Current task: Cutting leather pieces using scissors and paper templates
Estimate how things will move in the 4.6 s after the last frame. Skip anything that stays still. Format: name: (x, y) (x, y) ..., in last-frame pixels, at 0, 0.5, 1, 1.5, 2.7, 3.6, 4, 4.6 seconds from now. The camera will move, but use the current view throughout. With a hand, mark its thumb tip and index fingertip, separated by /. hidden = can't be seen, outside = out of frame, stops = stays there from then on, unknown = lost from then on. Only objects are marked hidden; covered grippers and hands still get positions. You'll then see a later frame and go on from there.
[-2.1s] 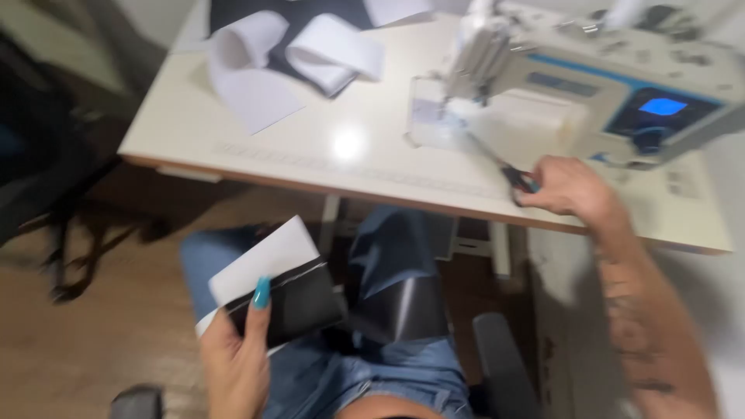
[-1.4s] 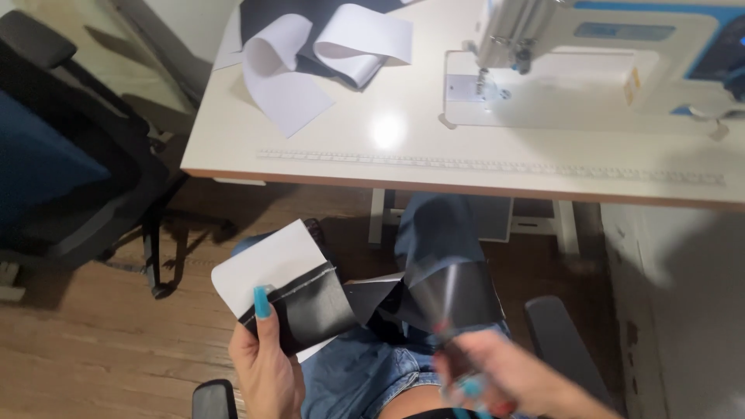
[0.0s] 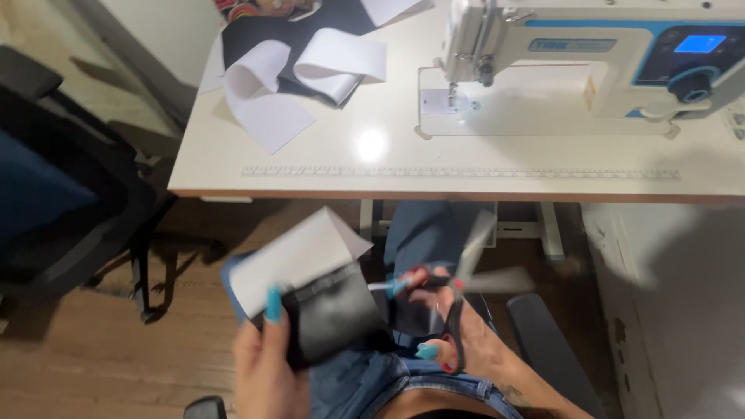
red and black handled scissors: (458, 285) (403, 293) (411, 261) (481, 271) (433, 357) (423, 343) (420, 346) (428, 341)
black leather strip with white ends: (332, 312) (163, 206) (292, 270) (284, 272) (274, 279) (314, 286) (318, 286) (305, 285)
right hand: (418, 337)/(401, 289) (363, 337)/(369, 302) (390, 288)/(397, 263) (413, 310)/(415, 271) (419, 407)/(418, 364) (432, 396)/(447, 361) (436, 397)/(449, 362) (448, 401)/(457, 353)

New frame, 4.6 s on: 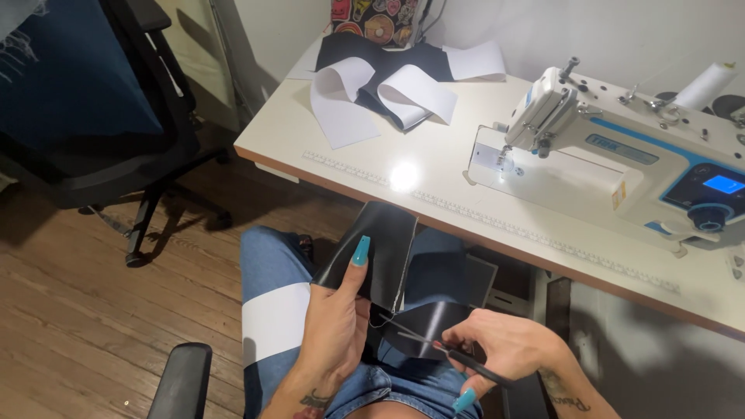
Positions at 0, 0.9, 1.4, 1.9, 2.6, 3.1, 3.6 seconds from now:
red and black handled scissors: (445, 348) (441, 356) (533, 276) (500, 313) (509, 286) (528, 273) (552, 256)
black leather strip with white ends: (380, 254) (385, 262) (379, 283) (321, 290) (363, 337) hidden hidden
black leather strip with white ends: (378, 102) (378, 102) (378, 102) (378, 102) (378, 102) (395, 96) (428, 12)
left hand: (363, 248)/(373, 230) (366, 260)/(379, 253) (355, 268)/(360, 249) (206, 234)/(193, 201) (194, 258)/(134, 236) (394, 93)/(387, 79) outside
right hand: (456, 402)/(464, 370) (450, 400)/(472, 378) (448, 311)/(428, 241) (474, 342)/(490, 320) (512, 299)/(507, 275) unknown

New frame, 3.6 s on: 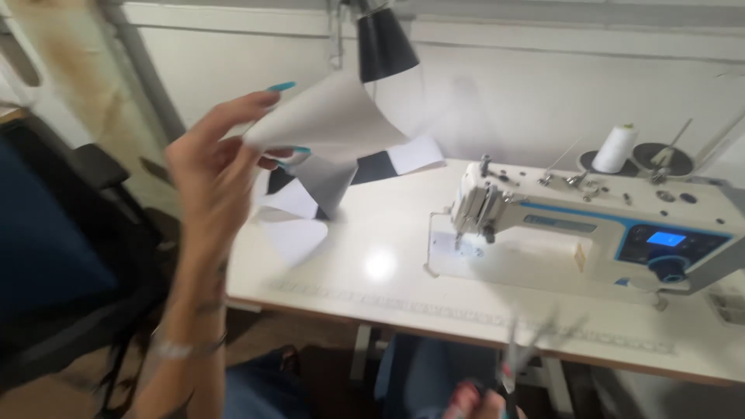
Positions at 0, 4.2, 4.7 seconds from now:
red and black handled scissors: (508, 375) outside (519, 368)
black leather strip with white ends: (320, 169) outside outside
left hand: (263, 134)/(273, 111) outside outside
right hand: (465, 374)/(421, 388) outside (432, 403)/(436, 373)

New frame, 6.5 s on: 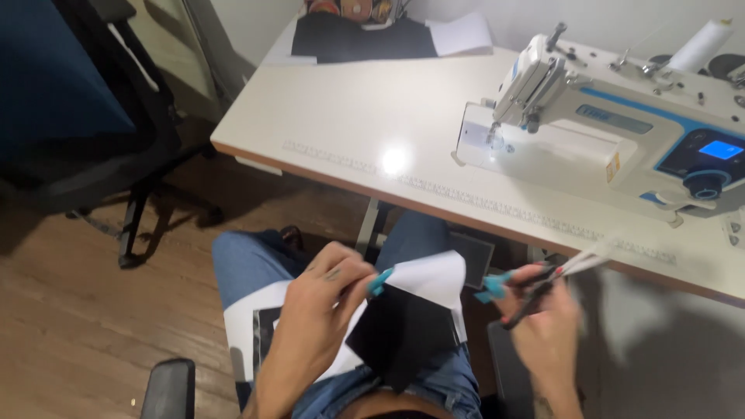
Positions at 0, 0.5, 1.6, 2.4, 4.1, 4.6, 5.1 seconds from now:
red and black handled scissors: (554, 274) hidden (474, 309) (512, 260) hidden (401, 283) (623, 253)
black leather strip with white ends: (402, 332) (416, 331) (381, 326) (359, 293) hidden hidden (379, 320)
black leather strip with white ends: (363, 40) (363, 40) (363, 40) (363, 40) (348, 56) (350, 261) (362, 234)
left hand: (372, 279)/(372, 281) (421, 270)/(414, 276) (340, 343)/(360, 311) (120, 272)/(131, 251) (290, 89)/(293, 84) (299, 268)/(296, 265) (177, 302)/(179, 307)

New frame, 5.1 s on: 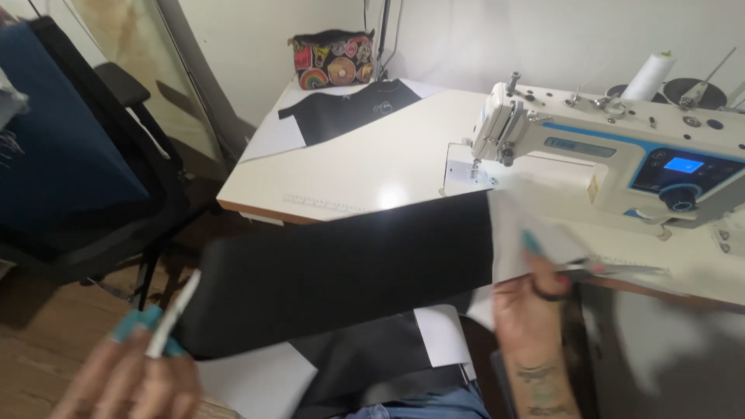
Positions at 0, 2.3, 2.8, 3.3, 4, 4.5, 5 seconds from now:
red and black handled scissors: (588, 269) hidden (421, 234) (450, 248) (495, 245) (454, 264) (472, 298)
black leather strip with white ends: (343, 274) (381, 360) stops
black and white strip with loose threads: (367, 114) (334, 121) (363, 166) (367, 189) (378, 199) (382, 206) (383, 192)
left hand: (175, 352)/(178, 357) (279, 226)/(280, 197) (364, 308)/(348, 282) (349, 254)/(351, 279) (379, 295)/(372, 286) (383, 302)/(379, 294) (321, 260)/(316, 267)
right hand: (528, 252)/(529, 233) (447, 353)/(441, 357) (381, 261)/(397, 258) (402, 266)/(410, 270) (438, 247)/(447, 249) (392, 289)/(420, 271) (457, 319)/(461, 339)

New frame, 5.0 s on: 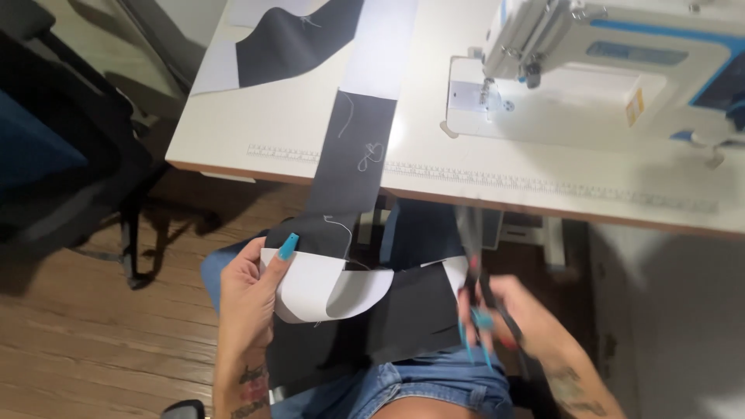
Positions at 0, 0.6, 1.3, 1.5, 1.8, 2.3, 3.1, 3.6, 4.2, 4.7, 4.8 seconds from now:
red and black handled scissors: (477, 279) (424, 331) (404, 296) (403, 293) (414, 291) (410, 296) (407, 285) (402, 340) (392, 304) (422, 294) (442, 280)
black and white strip with loose threads: (349, 175) (344, 174) (333, 183) (330, 185) (334, 188) (339, 189) (332, 191) (347, 179) (363, 176) (355, 189) (346, 195)
left hand: (289, 246)/(285, 253) (314, 249)/(313, 246) (303, 252)/(304, 246) (298, 254)/(300, 248) (295, 251)/(299, 246) (302, 250)/(303, 244) (302, 249)/(303, 240) (302, 239)/(307, 229) (325, 243)/(328, 237) (314, 264)/(309, 231) (305, 269)/(303, 237)
right hand: (460, 310)/(464, 325) (422, 378)/(478, 368) (413, 337)/(447, 299) (430, 313)/(442, 297) (438, 321)/(445, 296) (425, 327)/(453, 303) (416, 303)/(442, 290) (447, 336)/outside (417, 302)/(421, 379) (440, 336)/(429, 357) (447, 305)/(441, 342)

